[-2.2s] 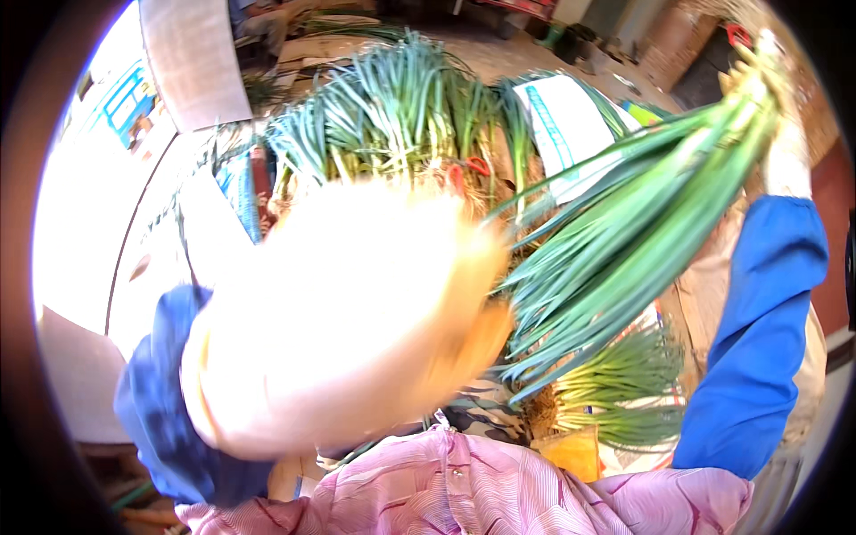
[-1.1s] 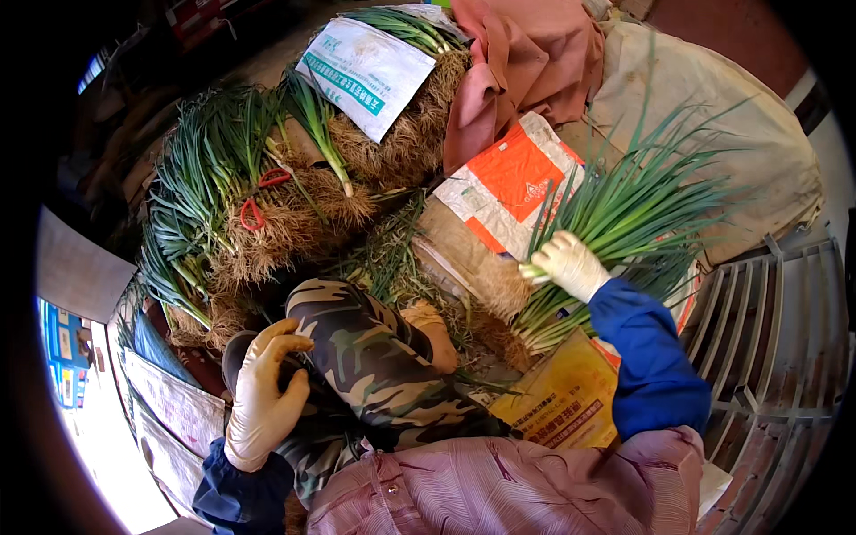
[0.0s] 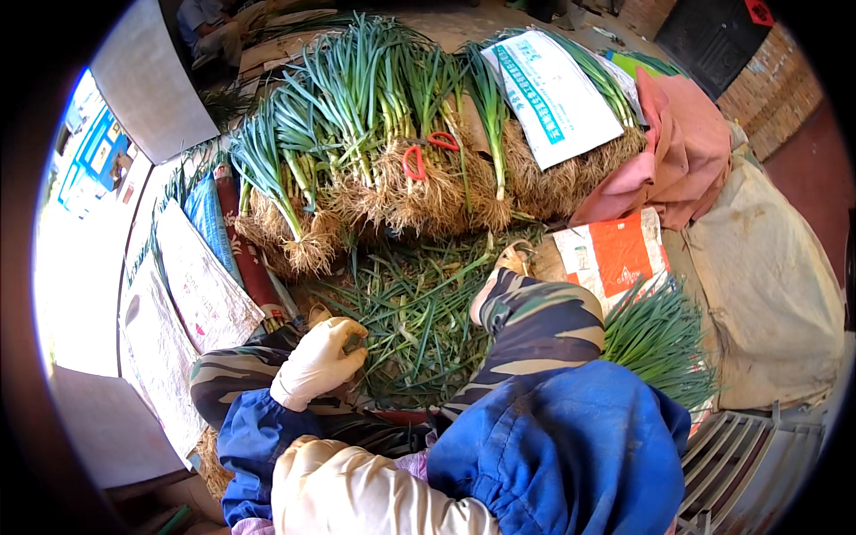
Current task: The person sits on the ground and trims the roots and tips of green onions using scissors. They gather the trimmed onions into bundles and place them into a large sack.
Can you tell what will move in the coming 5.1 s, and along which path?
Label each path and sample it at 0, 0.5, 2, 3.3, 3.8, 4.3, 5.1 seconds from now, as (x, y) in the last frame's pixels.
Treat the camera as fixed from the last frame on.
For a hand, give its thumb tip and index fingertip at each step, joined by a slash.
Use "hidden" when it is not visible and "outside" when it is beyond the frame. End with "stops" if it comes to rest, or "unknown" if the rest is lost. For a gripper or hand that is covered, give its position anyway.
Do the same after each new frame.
green onion with roots: (494, 136) (494, 136) (493, 135) (468, 18) (460, 110) stops
bunch of long green onions with roots: hidden hidden hidden hidden (372, 99) outside (336, 147)
left hand: (360, 355)/(359, 336) (370, 361)/(368, 345) (405, 354)/(400, 340) (387, 360)/(370, 339) (160, 343)/(181, 299) (399, 364)/(401, 339) (379, 290)/(387, 282)
right hand: (380, 456)/(377, 440) (340, 362)/(332, 342) (496, 195)/(508, 198) (497, 71)/(505, 44) (387, 153)/(416, 124) outside (387, 219)/(393, 210)

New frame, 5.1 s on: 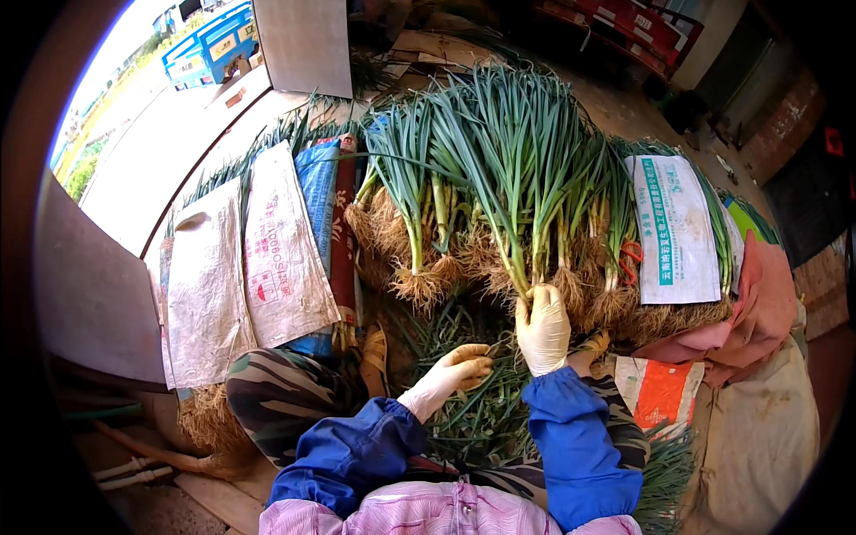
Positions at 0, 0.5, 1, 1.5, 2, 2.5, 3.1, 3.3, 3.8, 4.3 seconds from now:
bunch of long green onions with roots: (508, 207) (486, 238) (488, 256) (460, 240) (439, 231) (475, 244) (471, 251) (467, 239) (459, 249) (482, 253)
left hand: (481, 360)/(486, 351) (482, 333)/(475, 324) (503, 378)/(508, 360) (468, 347)/(465, 337) (455, 335)/(462, 323) (462, 342)/(478, 336) (467, 350)/(467, 338) (459, 340)/(459, 327) (456, 343)/(453, 329) (476, 361)/(475, 341)
right hand: (522, 302)/(532, 297) (504, 314)/(512, 311) (499, 295)/(514, 275) (545, 371)/(537, 371) (521, 311)/(529, 308) (505, 293)/(508, 261) (504, 419)/(501, 414) (503, 398)/(498, 384) (467, 409)/(466, 398) (505, 312)/(509, 296)

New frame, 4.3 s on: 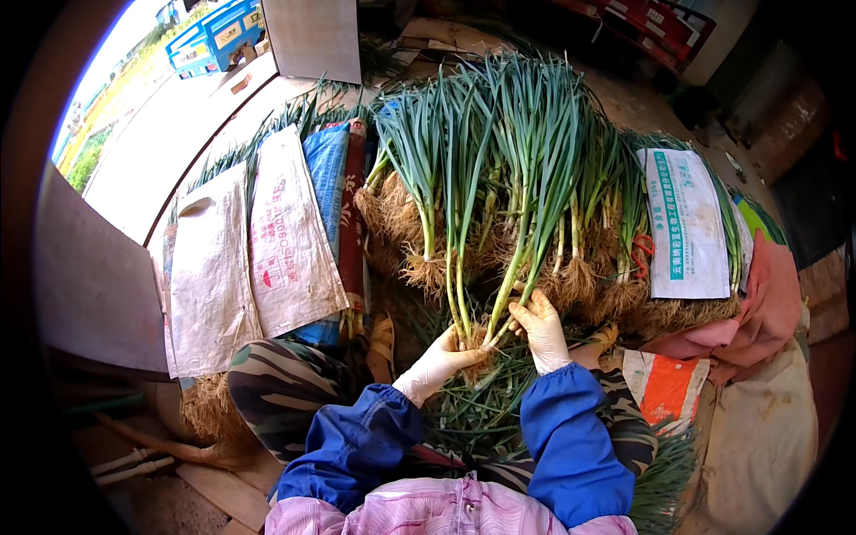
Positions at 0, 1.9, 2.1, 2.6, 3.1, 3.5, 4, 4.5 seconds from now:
bunch of long green onions with roots: (491, 241) (493, 241) (489, 224) (432, 150) (471, 235) (467, 235) (478, 234) (473, 246)
green onion with roots: hidden hidden (563, 194) (616, 148) (537, 246) (533, 253) (534, 242) (517, 253)
left hand: (484, 351)/(483, 331) (492, 342)/(499, 333) (495, 339)/(504, 331) (428, 283)/(444, 269) (485, 335)/(495, 329) (481, 341)/(486, 328) (481, 356)/(503, 344) (489, 369)/(501, 357)
right hand: (514, 301)/(518, 285) (549, 345)/(542, 332) (501, 283)/(498, 254) (665, 193)/(659, 190) (505, 343)/(516, 324) (491, 392)/(494, 386) (511, 294)/(508, 277) (524, 270)/(515, 273)

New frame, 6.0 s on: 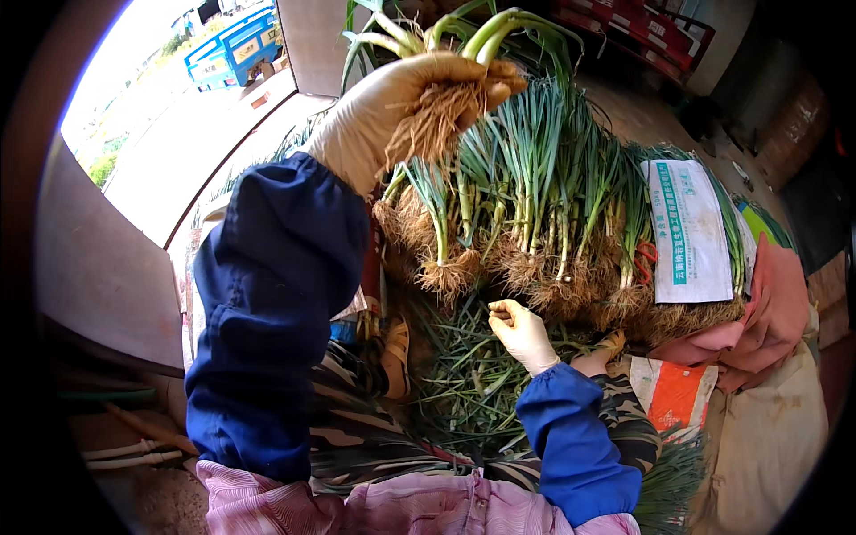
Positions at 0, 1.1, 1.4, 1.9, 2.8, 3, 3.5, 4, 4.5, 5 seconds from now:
red-handled scissors: (646, 259) (646, 259) (646, 259) (646, 259) (646, 259) (646, 259) (646, 259) (646, 259) (647, 256) (659, 293)
bunch of long green onions with roots: (461, 33) (476, 212) (584, 253) (783, 77) (477, 394) (452, 386) (441, 387) (445, 391) (447, 397) (440, 402)
left hand: (468, 63)/(505, 74) (380, 261)/(385, 251) (411, 346)/(434, 238) (751, 143)/(733, 93) (336, 274)/(342, 263) (283, 277)/(289, 275) (265, 292)/(272, 286) (274, 305)/(274, 294) (276, 314)/(282, 311) (275, 309)/(278, 307)
right hand: (490, 320)/(493, 308) (447, 280)/(470, 240) (507, 257)/(500, 210) (825, 333)/(811, 306) (662, 473)/(667, 469) (605, 485)/(612, 480) (607, 494)/(608, 493) (671, 388)/(673, 378) (646, 272)/(648, 253) (667, 304)/(670, 291)

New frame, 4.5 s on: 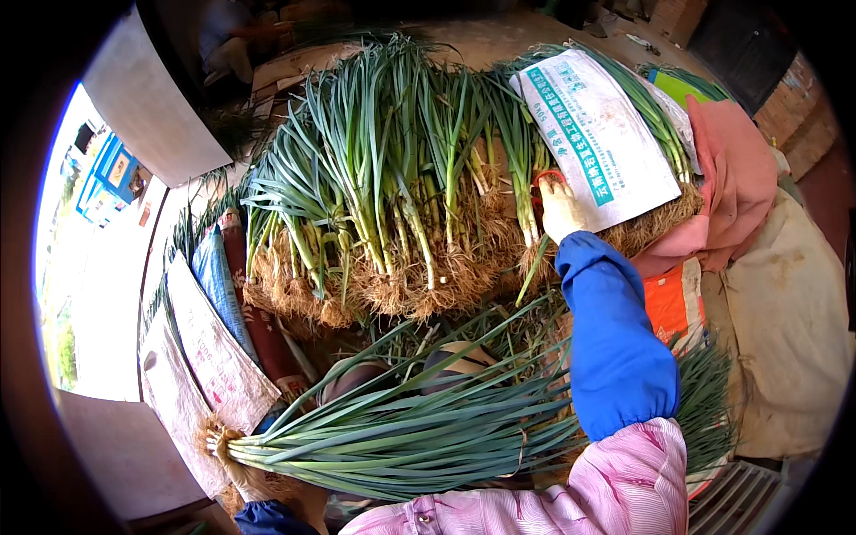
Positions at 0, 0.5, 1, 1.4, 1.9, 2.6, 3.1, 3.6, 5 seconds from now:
red-handled scissors: (544, 186) (578, 218) (560, 319) (628, 294) (673, 287) (604, 341) (626, 397) (639, 388) (634, 416)
left hand: (221, 439)/(223, 433) (214, 439)/(216, 435) (218, 429)/(221, 423) (218, 430)/(220, 424) (215, 429)/(219, 422) (215, 432)/(218, 426) (214, 429)/(217, 422) (211, 429)/(214, 419) (209, 433)/(210, 420)
right hand: (552, 204)/(546, 180) (596, 227)/(594, 210) (580, 317)/(572, 303) (638, 306)/(637, 286) (680, 289)/(682, 267) (616, 328)/(617, 323) (638, 380)/(640, 374) (651, 374)/(653, 362) (640, 404)/(643, 398)

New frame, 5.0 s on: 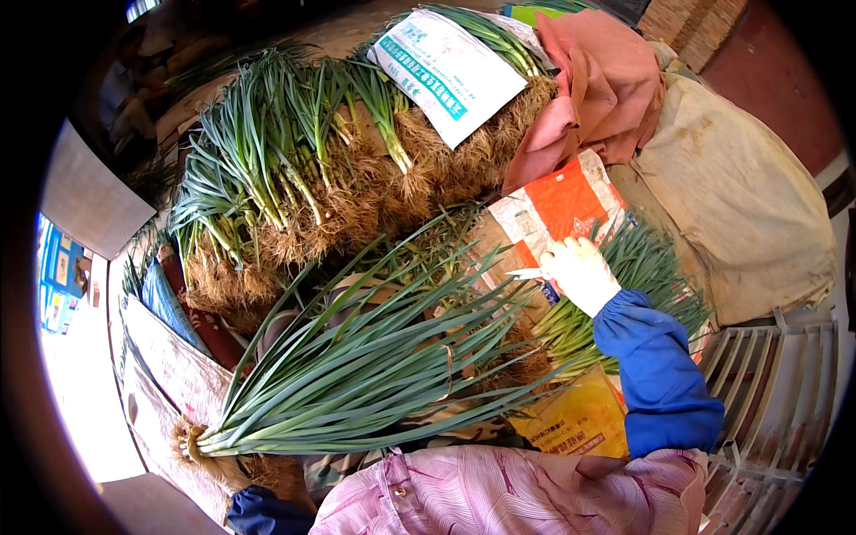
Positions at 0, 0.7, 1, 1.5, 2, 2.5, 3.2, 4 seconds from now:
red-handled scissors: (544, 273) (535, 282) (575, 250) (493, 275) (528, 291) (455, 334) (407, 403) (415, 376)
bunch of long green onions with roots: (354, 377) (352, 382) (352, 382) (349, 383) (346, 378) (334, 372) (326, 373) (323, 375)
left hand: (191, 442)/(188, 430) (191, 445)/(192, 436) (192, 444)/(191, 435) (193, 445)/(191, 435) (200, 451)/(198, 442) (201, 459)/(200, 451) stops
right hand: (557, 270)/(557, 263) (545, 278)/(547, 273) (590, 254)/(587, 238) (506, 272)/(506, 265) (525, 306)/(531, 273) (450, 338)/(455, 315) (417, 404)/(388, 387) (427, 383)/(407, 356)

